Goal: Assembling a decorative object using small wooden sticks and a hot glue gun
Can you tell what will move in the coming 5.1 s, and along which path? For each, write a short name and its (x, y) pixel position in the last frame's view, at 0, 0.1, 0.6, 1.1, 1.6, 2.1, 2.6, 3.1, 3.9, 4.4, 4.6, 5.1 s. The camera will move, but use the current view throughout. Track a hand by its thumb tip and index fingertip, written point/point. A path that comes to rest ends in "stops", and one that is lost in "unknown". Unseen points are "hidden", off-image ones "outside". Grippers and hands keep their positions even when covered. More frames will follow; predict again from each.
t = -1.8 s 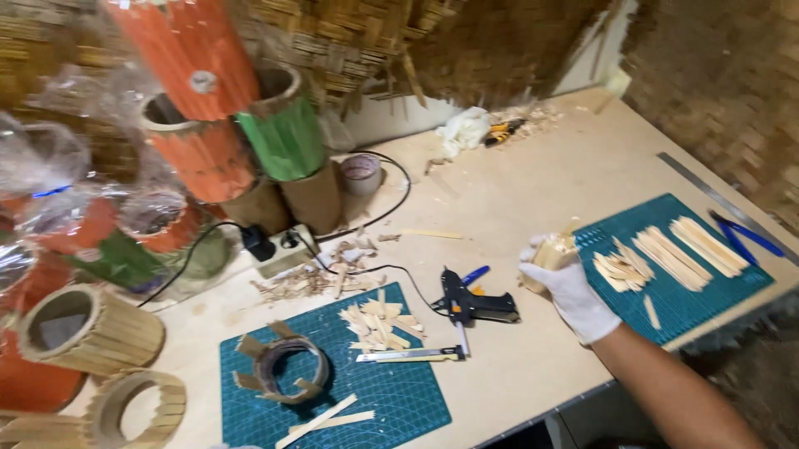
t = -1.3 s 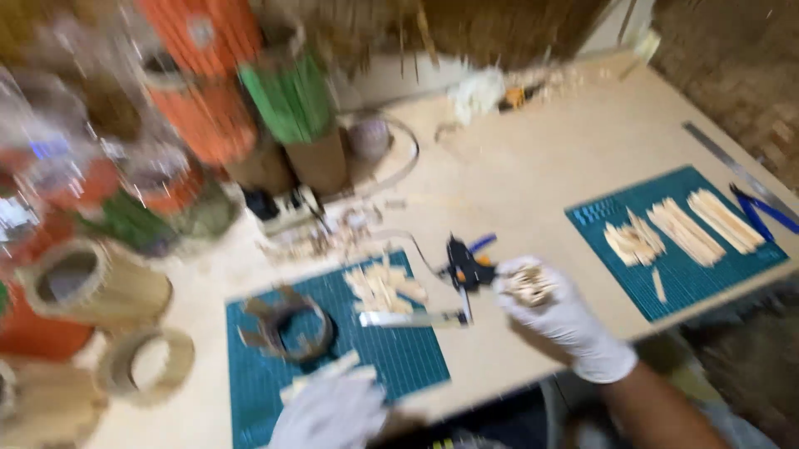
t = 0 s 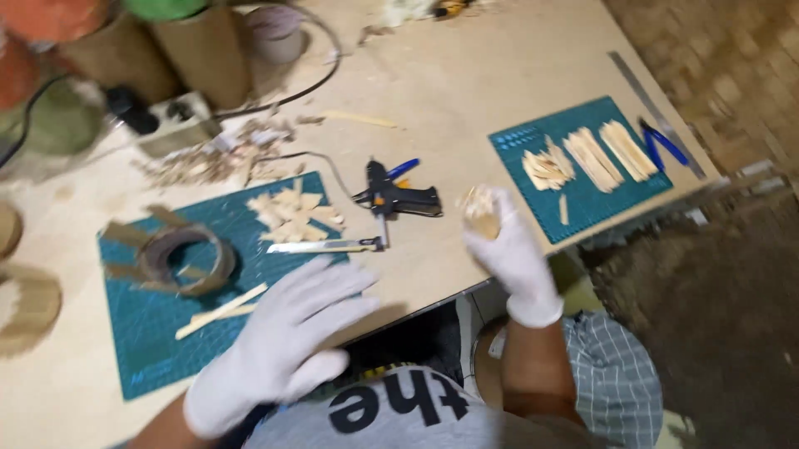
bundle of wooden craft sticks: (479, 210) (514, 191) (501, 191) (498, 206) (494, 220) stops
single wooden craft stick: (362, 120) (362, 120) (362, 120) (362, 120) (282, 225) (38, 228) (106, 231) (160, 253) (152, 252) (152, 246) (140, 231) (135, 233)
silver utility knife: (325, 246) (325, 246) (325, 246) (325, 246) (325, 246) (302, 250) (260, 141) (303, 256) (287, 260) (260, 230) (248, 201) (229, 221)
left hand: (342, 363)/(378, 299) (321, 369)/(355, 318) (308, 353)/(327, 329) (302, 385)/(324, 364) (253, 252)/(266, 217) (57, 243)/(14, 181) (147, 232)/(145, 170) (213, 238)/(185, 192) (193, 245)/(182, 197) (205, 234)/(179, 185) (190, 232)/(161, 177) (186, 223)/(161, 171)
right hand: (456, 232)/(468, 200) (503, 214)/(510, 179) (493, 199)/(519, 156) (383, 127)/(391, 117) (339, 222)/(321, 199) (328, 255)/(291, 240) (248, 185)/(236, 167) (293, 274)/(258, 245) (274, 269)/(239, 263) (270, 241)/(201, 219) (260, 228)/(206, 188) (261, 227)/(199, 205)

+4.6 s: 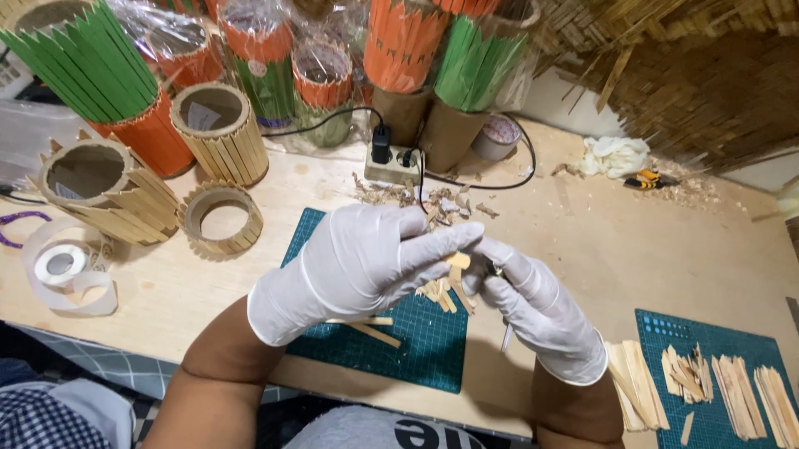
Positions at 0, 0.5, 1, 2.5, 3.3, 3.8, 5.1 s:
single wooden craft stick: (457, 261) (444, 264) (438, 259) (449, 251) (453, 279) (450, 275) (440, 291)
silver utility knife: (494, 268) (470, 273) (472, 270) (469, 267) (469, 283) hidden hidden
right hand: (495, 293)/(472, 243) (489, 290)/(469, 255) (489, 288)/(466, 255) (480, 275)/(456, 257) (468, 283)/(463, 270) (474, 279)/(467, 269) (475, 289)/(461, 278)

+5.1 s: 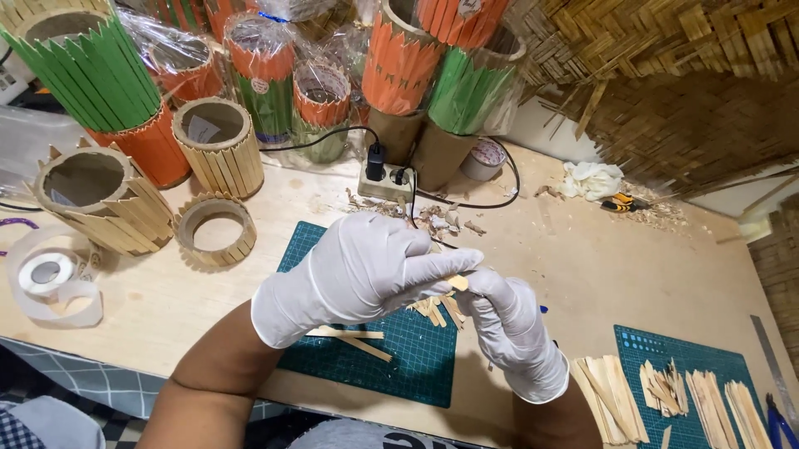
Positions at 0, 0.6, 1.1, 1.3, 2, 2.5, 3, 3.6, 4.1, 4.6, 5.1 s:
single wooden craft stick: (457, 283) (457, 287) (457, 289) (458, 286) (457, 290) (456, 294) (454, 255) (454, 270) (453, 269) (458, 279) (461, 281)
left hand: (442, 279)/(475, 253) (445, 287)/(477, 260) (441, 283)/(476, 262) (442, 279)/(474, 259) (440, 281)/(475, 262) (437, 285)/(475, 265) (446, 261)/(464, 230) (448, 270)/(472, 238) (449, 274)/(467, 236) (443, 277)/(470, 248) (442, 274)/(473, 250)
right hand: (469, 299)/(457, 288) (466, 301)/(447, 290) (465, 301)/(447, 291) (463, 299)/(448, 285) (462, 304)/(447, 280) (459, 307)/(456, 285) (491, 290)/(465, 260) (476, 292)/(455, 271) (468, 288)/(451, 262) (463, 288)/(459, 282) (467, 291)/(461, 270)

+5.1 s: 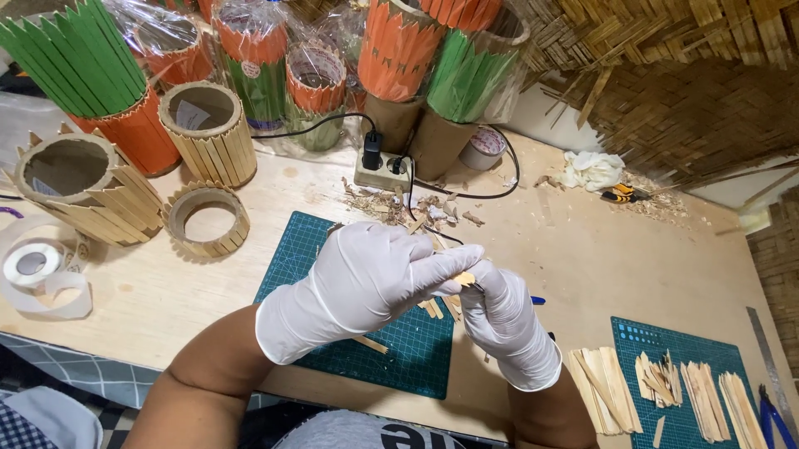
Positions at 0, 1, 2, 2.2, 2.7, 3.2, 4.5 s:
single wooden craft stick: (463, 278) (462, 280) (453, 291) (453, 293) (453, 297) (454, 295) (453, 256)
silver utility knife: (477, 287) (485, 294) hidden hidden hidden (465, 302) (468, 263)
left hand: (443, 269)/(476, 246) (450, 276)/(476, 243) (441, 286)/(476, 264) (437, 281)/(476, 265) (433, 288)/(475, 268) (434, 286)/(475, 263) (432, 238)/(476, 226)
right hand: (468, 286)/(463, 265) (478, 294)/(463, 277) (466, 305)/(447, 294) (464, 306)/(443, 299) (462, 309)/(441, 303) (459, 306)/(441, 291) (479, 270)/(453, 251)

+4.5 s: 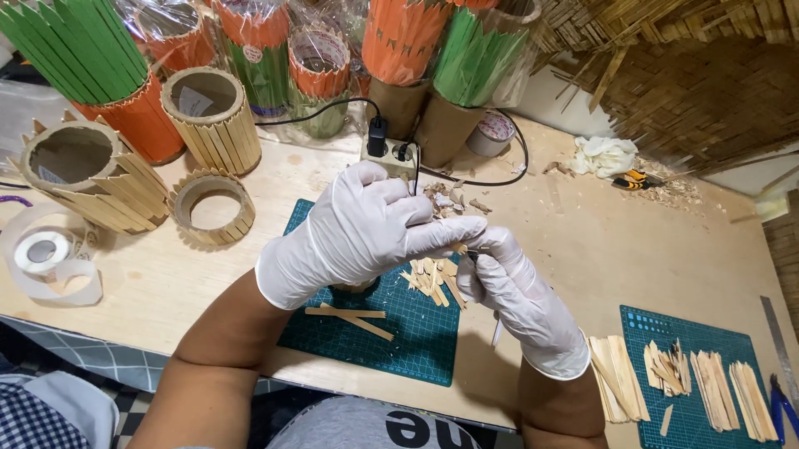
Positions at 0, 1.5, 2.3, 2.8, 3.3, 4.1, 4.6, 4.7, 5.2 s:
single wooden craft stick: (457, 247) (463, 252) (466, 271) (466, 269) (459, 280) (458, 284) (458, 291) stops
silver utility knife: (473, 253) (480, 259) (480, 276) (480, 273) (477, 285) (476, 287) (476, 292) stops
left hand: (436, 228)/(481, 216) (458, 254)/(482, 223) (458, 275)/(484, 238) (456, 269)/(482, 235) (451, 284)/(482, 247) (449, 278)/(483, 254) (448, 289)/(484, 264) stops
right hand: (484, 261)/(458, 241) (481, 270)/(457, 249) (471, 277)/(464, 270) (475, 275)/(468, 256) (478, 296)/(453, 277) (473, 296)/(453, 284) (473, 307)/(468, 281) (474, 307)/(466, 279) (475, 308)/(460, 286)

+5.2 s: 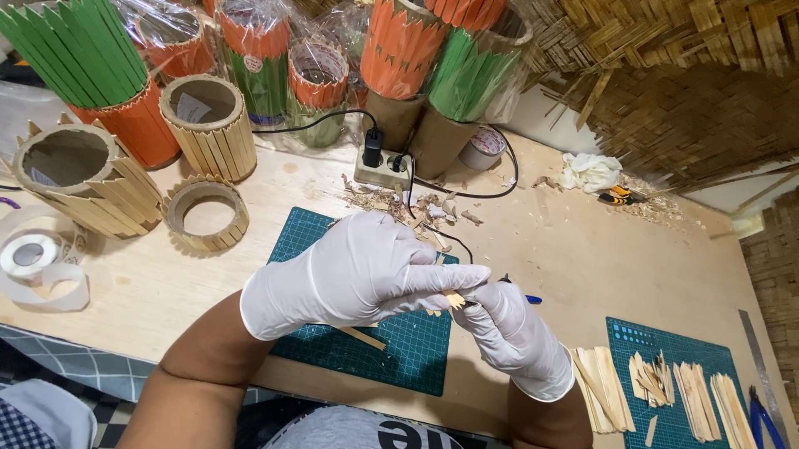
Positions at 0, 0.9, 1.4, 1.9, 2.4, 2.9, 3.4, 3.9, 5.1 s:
single wooden craft stick: (454, 299) (453, 298) (452, 302) (451, 303) (456, 288) (451, 264) (454, 268) hidden (373, 328)
silver utility knife: (471, 303) (470, 301) (469, 303) (466, 305) (468, 287) (470, 270) (471, 276) hidden (541, 377)
left hand: (444, 297)/(482, 273) (445, 292)/(484, 270) (441, 295)/(484, 278) (435, 295)/(482, 283) (438, 285)/(480, 263) (444, 248)/(477, 232) (447, 248)/(482, 235) (441, 256)/(465, 215) (355, 343)/(370, 325)
right hand: (470, 316)/(456, 295) (472, 314)/(463, 287) (467, 315)/(448, 290) (460, 310)/(433, 282) (482, 295)/(447, 283) (484, 282)/(461, 262) (483, 280)/(456, 258) (495, 267)/(474, 253) (573, 418)/(560, 412)

